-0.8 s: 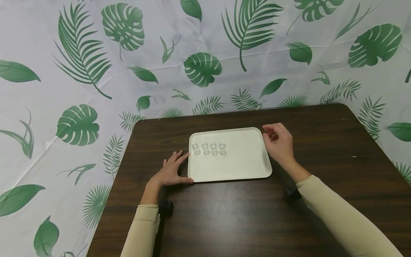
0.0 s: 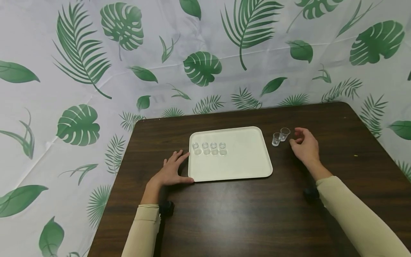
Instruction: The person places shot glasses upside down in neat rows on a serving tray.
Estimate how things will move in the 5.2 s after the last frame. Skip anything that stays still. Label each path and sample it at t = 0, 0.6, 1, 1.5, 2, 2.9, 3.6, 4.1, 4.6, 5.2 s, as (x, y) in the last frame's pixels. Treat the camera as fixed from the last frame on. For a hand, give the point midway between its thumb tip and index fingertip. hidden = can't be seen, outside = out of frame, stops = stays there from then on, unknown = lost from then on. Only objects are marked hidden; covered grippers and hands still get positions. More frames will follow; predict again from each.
clear shot glass: (284, 134) (284, 134) (284, 134) (284, 134) (290, 133) (281, 121) (252, 140) (237, 145) (232, 148) (231, 147)
right hand: (296, 134) (287, 135) (285, 135) (285, 136) (291, 135) (285, 123) (251, 137) (238, 143) (233, 145) (234, 144)

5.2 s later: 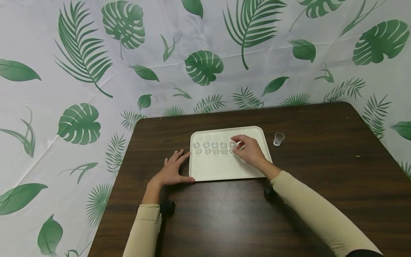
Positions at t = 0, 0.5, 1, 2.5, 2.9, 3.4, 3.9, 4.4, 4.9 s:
clear shot glass: (278, 139) (278, 139) hidden (279, 139) (277, 138) (277, 138) (280, 137) (286, 132) (277, 127)
right hand: (235, 144) (239, 143) (259, 127) (282, 139) (279, 140) (279, 140) (281, 139) (288, 134) (280, 129)

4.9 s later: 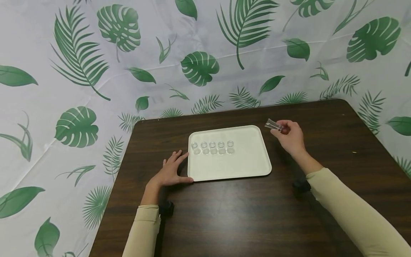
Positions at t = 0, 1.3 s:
clear shot glass: (273, 126) (239, 146)
right hand: (276, 127) (240, 143)

